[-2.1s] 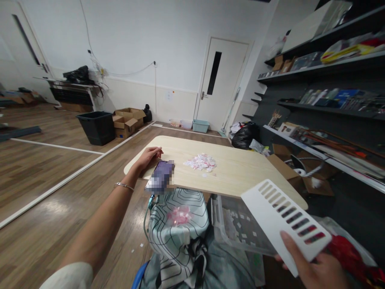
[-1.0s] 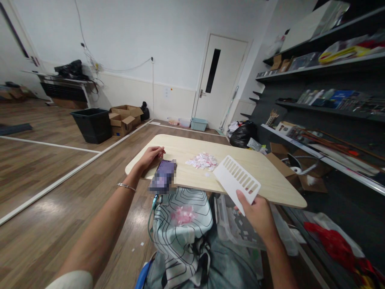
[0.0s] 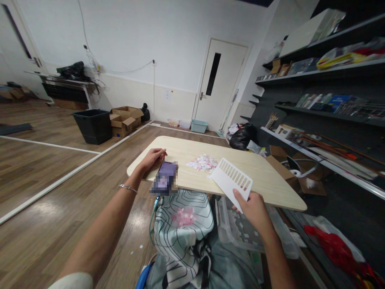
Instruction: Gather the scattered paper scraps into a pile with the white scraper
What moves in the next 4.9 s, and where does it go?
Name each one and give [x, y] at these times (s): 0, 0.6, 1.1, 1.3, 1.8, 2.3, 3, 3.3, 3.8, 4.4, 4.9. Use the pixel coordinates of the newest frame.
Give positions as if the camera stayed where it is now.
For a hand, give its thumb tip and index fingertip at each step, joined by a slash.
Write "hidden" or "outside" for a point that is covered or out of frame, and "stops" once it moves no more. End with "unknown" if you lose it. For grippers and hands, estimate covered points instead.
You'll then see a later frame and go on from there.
white slotted plastic scraper: [232, 182] [246, 189] [249, 194] [249, 193] [250, 195] [262, 200] [236, 185] [231, 185] [239, 188] [278, 224] [228, 181]
right hand: [233, 189]/[234, 199] [244, 197]/[246, 208] [248, 203]/[251, 215] [251, 201]/[253, 213] [251, 203]/[253, 217] [263, 209]/[264, 221] [237, 194]/[236, 204] [232, 191]/[231, 200] [240, 196]/[242, 208] [275, 234]/[278, 251] [227, 188]/[227, 198]

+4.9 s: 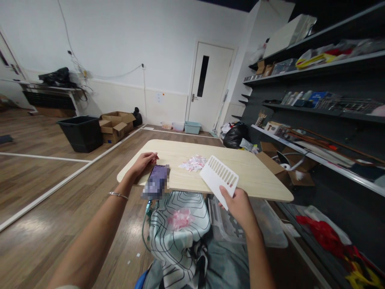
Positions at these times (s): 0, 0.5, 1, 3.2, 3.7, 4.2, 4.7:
white slotted plastic scraper: [219, 179] [216, 179] [217, 187] [189, 188] [185, 193] [187, 194] [208, 188]
left hand: [161, 153]/[157, 160] [160, 153]/[157, 160] [160, 152]/[156, 160] [160, 152]/[156, 160] [160, 152]/[156, 160] [156, 146]/[151, 155] [150, 235]/[154, 225]
right hand: [218, 186]/[219, 196] [215, 185]/[215, 195] [214, 194]/[215, 203] [189, 187]/[190, 182] [187, 192]/[188, 186] [188, 194]/[190, 190] [214, 189]/[213, 195]

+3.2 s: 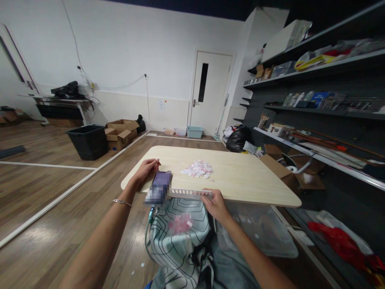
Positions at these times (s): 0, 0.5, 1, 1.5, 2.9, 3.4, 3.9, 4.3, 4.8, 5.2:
white slotted plastic scraper: [191, 193] [187, 199] [190, 200] [211, 193] [235, 180] [238, 181] [233, 183] [228, 187] [223, 190] [226, 184]
left hand: [162, 159]/[159, 166] [162, 159]/[158, 166] [158, 153]/[153, 162] [153, 243]/[157, 233] [177, 238]/[176, 222] [142, 163]/[139, 169] [151, 167]/[152, 163] stops
right hand: [192, 192]/[193, 188] [189, 198]/[190, 192] [191, 200]/[192, 196] [216, 195]/[215, 200] [237, 177]/[239, 175] [238, 178]/[240, 176] [233, 182]/[234, 178] [228, 186]/[228, 181] [224, 192]/[223, 187] [228, 186]/[227, 182]

